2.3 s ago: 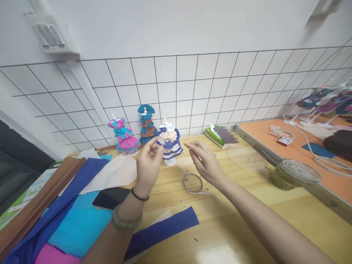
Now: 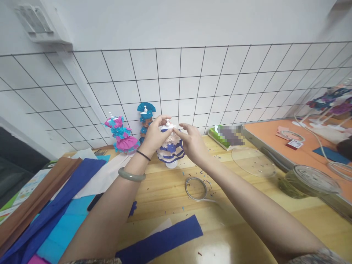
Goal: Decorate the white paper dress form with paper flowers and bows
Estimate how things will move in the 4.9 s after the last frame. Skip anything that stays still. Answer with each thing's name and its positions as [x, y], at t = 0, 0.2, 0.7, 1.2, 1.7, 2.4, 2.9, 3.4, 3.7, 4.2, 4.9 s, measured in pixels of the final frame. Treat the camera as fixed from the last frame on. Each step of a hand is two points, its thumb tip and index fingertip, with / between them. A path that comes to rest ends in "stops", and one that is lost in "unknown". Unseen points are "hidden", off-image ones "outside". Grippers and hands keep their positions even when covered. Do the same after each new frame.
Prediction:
small cream paper decoration: [171, 130] [172, 129] [171, 130] [171, 131] [167, 127] [140, 135] [140, 152] [138, 152] [141, 149] [160, 123] [169, 126]
left hand: [172, 130]/[172, 118] [172, 130]/[172, 118] [171, 130]/[172, 118] [172, 131]/[173, 117] [169, 130]/[170, 114] [141, 135]/[150, 139] [140, 154]/[151, 167] [138, 154]/[150, 161] [141, 151]/[150, 155] [160, 124]/[160, 122] [170, 125]/[169, 118]
right hand: [186, 137]/[173, 130] [186, 135]/[173, 128] [184, 136]/[172, 130] [184, 137]/[173, 131] [192, 135]/[181, 128] [264, 177]/[271, 190] [263, 167]/[257, 157] [251, 162]/[253, 159] [247, 154]/[242, 151] [189, 135]/[191, 132] [174, 130]/[174, 123]

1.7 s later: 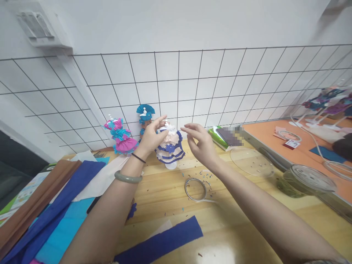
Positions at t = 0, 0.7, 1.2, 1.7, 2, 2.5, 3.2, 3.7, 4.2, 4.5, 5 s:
small cream paper decoration: [166, 129] [139, 137] [140, 154] [137, 153] [140, 151] [159, 124] [168, 128] [169, 129] [168, 133] [192, 181] [190, 186]
left hand: [168, 132]/[169, 116] [141, 137]/[150, 140] [140, 155]/[151, 168] [137, 155]/[150, 163] [141, 152]/[150, 156] [160, 126]/[159, 123] [169, 127]/[168, 120] [170, 128]/[169, 122] [170, 136]/[169, 130] [193, 182]/[198, 190] [191, 187]/[194, 195]
right hand: [191, 136]/[180, 129] [262, 177]/[269, 189] [261, 167]/[255, 157] [250, 162]/[251, 160] [245, 155]/[241, 152] [187, 136]/[189, 133] [173, 131]/[173, 124] [173, 131]/[173, 126] [187, 143]/[190, 140] [197, 186]/[197, 184] [196, 191]/[192, 187]

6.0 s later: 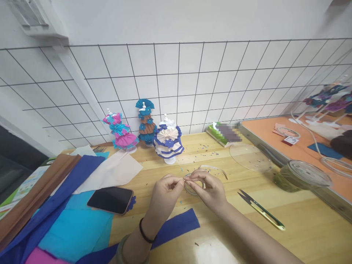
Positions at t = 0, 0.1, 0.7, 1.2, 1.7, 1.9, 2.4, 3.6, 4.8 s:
right hand: [190, 183]/[190, 180] [190, 184]/[191, 182] [188, 180]/[192, 176] [187, 180]/[190, 175] [185, 181]/[188, 177] [186, 180]/[188, 175] [186, 181]/[188, 176] [187, 180]/[188, 173] [187, 181]/[188, 173]

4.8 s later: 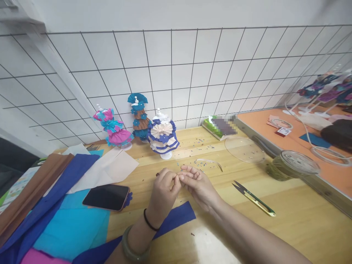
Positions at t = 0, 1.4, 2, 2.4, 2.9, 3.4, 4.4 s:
left hand: [175, 177]/[177, 185] [178, 176]/[180, 186] [177, 174]/[178, 183] [176, 173]/[176, 181] [181, 176]/[183, 177] [173, 171]/[177, 176] [173, 172]/[174, 182]
right hand: [181, 176]/[183, 168] [181, 174]/[181, 184] [182, 173]/[178, 180] [181, 176]/[179, 180] [188, 165]/[188, 172] [186, 171]/[183, 178] [184, 170]/[183, 172]

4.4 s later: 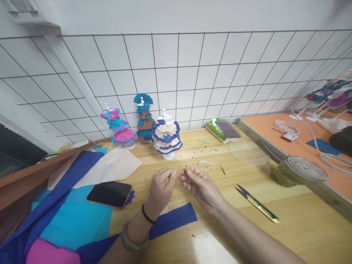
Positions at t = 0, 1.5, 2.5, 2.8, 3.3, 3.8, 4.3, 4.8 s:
small cream paper decoration: [180, 172] [183, 172] [183, 132] [171, 117] [168, 118] stops
left hand: [176, 172]/[176, 182] [175, 171]/[174, 176] [162, 129]/[153, 112] [163, 117]/[163, 108] [165, 117]/[165, 113] stops
right hand: [188, 170]/[186, 172] [187, 173]/[187, 173] [184, 134]/[183, 133] [176, 119]/[171, 118] [173, 121]/[167, 119] [172, 121]/[167, 118] [172, 122]/[166, 118] [171, 125]/[165, 118]

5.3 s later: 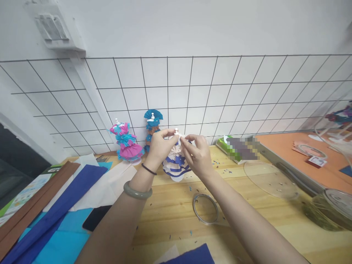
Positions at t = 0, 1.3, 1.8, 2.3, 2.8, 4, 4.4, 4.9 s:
left hand: [179, 136]/[179, 132] [176, 132]/[180, 132] [175, 132]/[179, 129] [178, 135]/[179, 130] [174, 131]/[175, 125] [184, 211]/[179, 207] [188, 165]/[181, 172] [186, 160]/[179, 169]
right hand: [185, 147]/[179, 138] [188, 148]/[181, 140] [196, 139]/[191, 133] [187, 139]/[183, 138] [195, 140]/[191, 134] outside outside outside

